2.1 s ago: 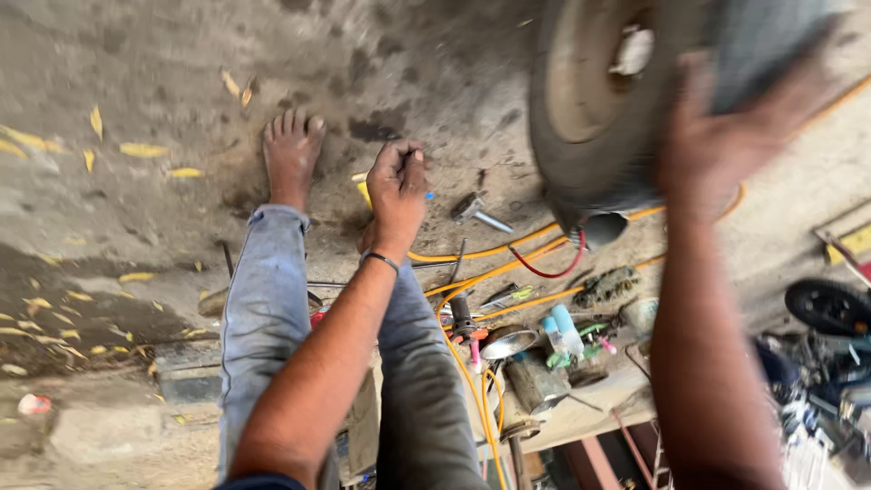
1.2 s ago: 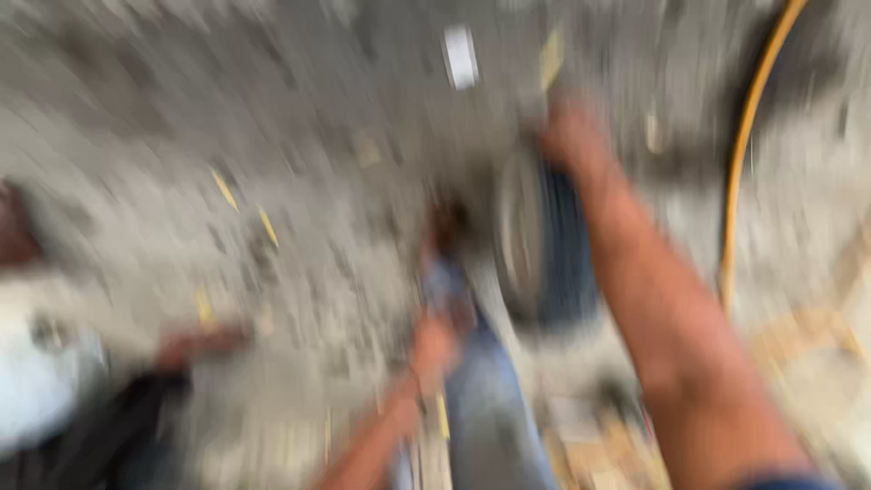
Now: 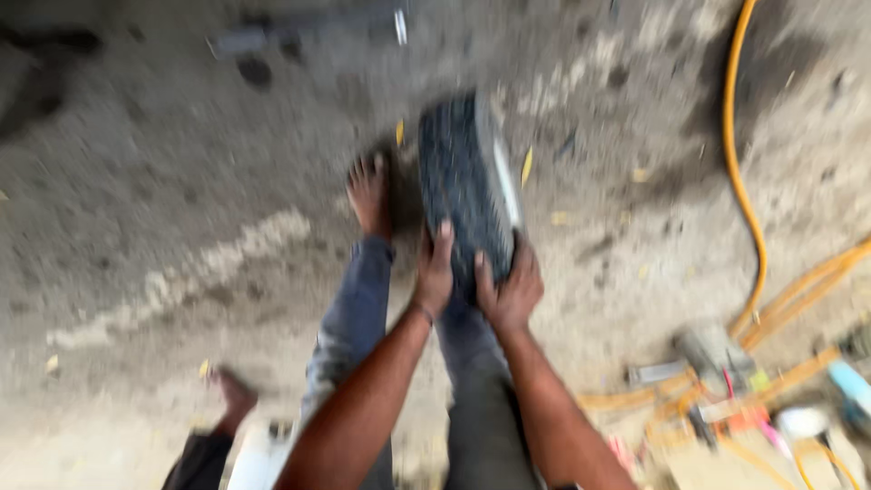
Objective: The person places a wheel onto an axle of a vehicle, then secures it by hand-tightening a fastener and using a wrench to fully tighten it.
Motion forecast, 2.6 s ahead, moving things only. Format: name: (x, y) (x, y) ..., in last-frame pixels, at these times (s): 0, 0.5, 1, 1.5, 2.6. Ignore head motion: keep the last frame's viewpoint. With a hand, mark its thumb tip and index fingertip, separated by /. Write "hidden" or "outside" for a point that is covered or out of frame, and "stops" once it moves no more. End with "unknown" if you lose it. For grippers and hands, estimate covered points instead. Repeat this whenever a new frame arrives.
wheel with black tire and white rim: (467, 197) (385, 62) (285, 15) hidden (249, 126)
left hand: (446, 234)/(445, 218) (452, 119)/(413, 33) (324, 10)/outside unknown
right hand: (482, 254)/(520, 230) (491, 125)/(445, 87) (366, 18)/(338, 35) (374, 198)/(371, 201) (344, 73)/(381, 24)

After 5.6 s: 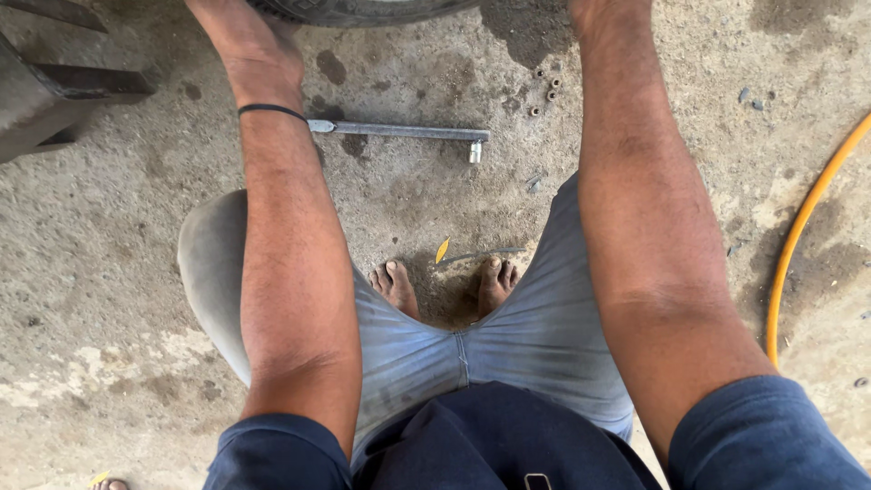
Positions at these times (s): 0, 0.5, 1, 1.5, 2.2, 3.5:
wheel with black tire and white rim: (367, 10) (384, 13) outside outside outside outside
small metal lug nut: (539, 72) (539, 72) (504, 24) outside outside hidden

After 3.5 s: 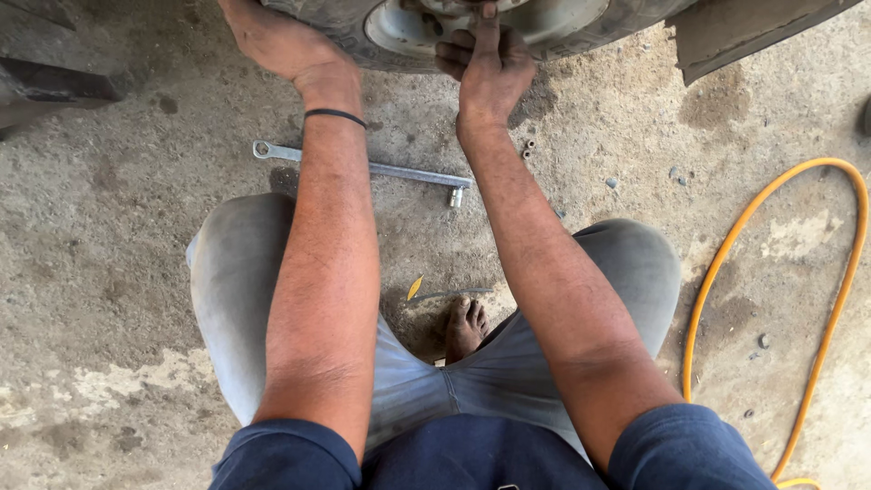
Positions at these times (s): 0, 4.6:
wheel with black tire and white rim: (476, 22) (431, 48)
left hand: (227, 0)/outside (223, 22)/(226, 4)
right hand: (488, 14)/(470, 32) (508, 14)/(515, 43)

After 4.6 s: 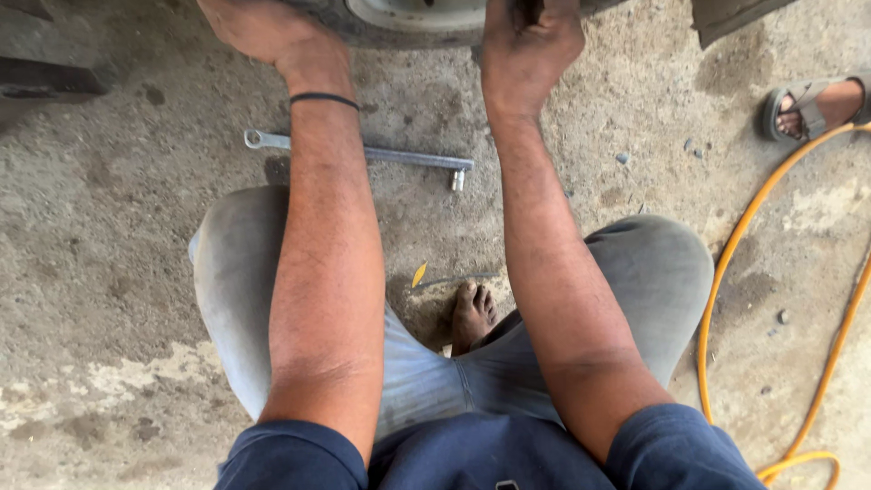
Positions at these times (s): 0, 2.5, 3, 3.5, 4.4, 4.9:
wheel with black tire and white rim: (429, 18) hidden hidden (482, 10) (486, 5) (491, 1)
right hand: outside/(517, 11) outside outside/(416, 2) outside outside outside

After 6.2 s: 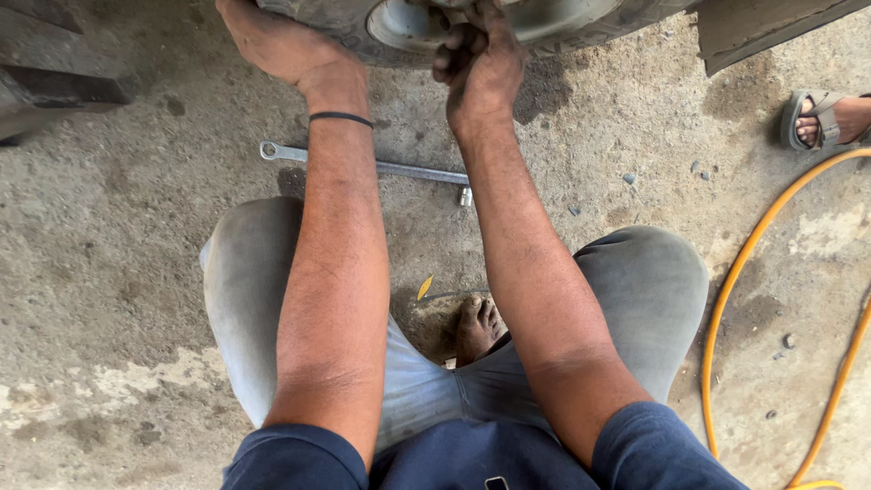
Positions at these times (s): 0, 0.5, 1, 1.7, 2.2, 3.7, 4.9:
wheel with black tire and white rim: (483, 22) outside outside (470, 3) outside (644, 20) (692, 100)
left hand: (222, 9)/outside (256, 25)/(266, 16) (437, 36)/(405, 47) (443, 38)/(400, 54) (445, 34)/(395, 47) (660, 20)/outside (738, 79)/outside
right hand: (493, 9)/(459, 17) (504, 6)/(475, 1) (475, 15)/(466, 21) (483, 13)/(475, 13) (481, 23)/(458, 31) (543, 10)/(510, 32) (575, 28)/(527, 58)

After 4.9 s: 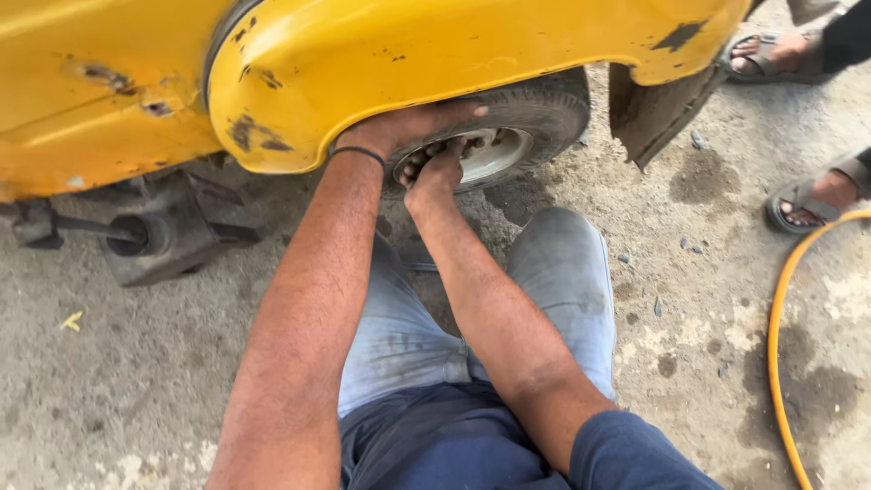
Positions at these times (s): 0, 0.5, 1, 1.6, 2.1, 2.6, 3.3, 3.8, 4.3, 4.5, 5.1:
wheel with black tire and white rim: (483, 136) (492, 156) (478, 163) (483, 166) (485, 157) (472, 148) (472, 143) stops
left hand: (480, 118)/(458, 67) (484, 132)/(464, 85) (465, 143)/(434, 86) (467, 144)/(448, 84) (474, 129)/(457, 72) (456, 122)/(426, 71) (447, 119)/(416, 56) (450, 120)/(417, 57) (452, 119)/(422, 57) (451, 121)/(423, 60) (443, 119)/(419, 54)
right hand: (461, 139)/(433, 154) (472, 153)/(442, 154) (471, 167)/(449, 165) (468, 165)/(453, 165) (469, 157)/(462, 158) (474, 156)/(492, 155) (462, 147)/(471, 150) (475, 147)/(474, 154) (477, 151)/(480, 152) (479, 149)/(452, 156) (478, 151)/(484, 153)

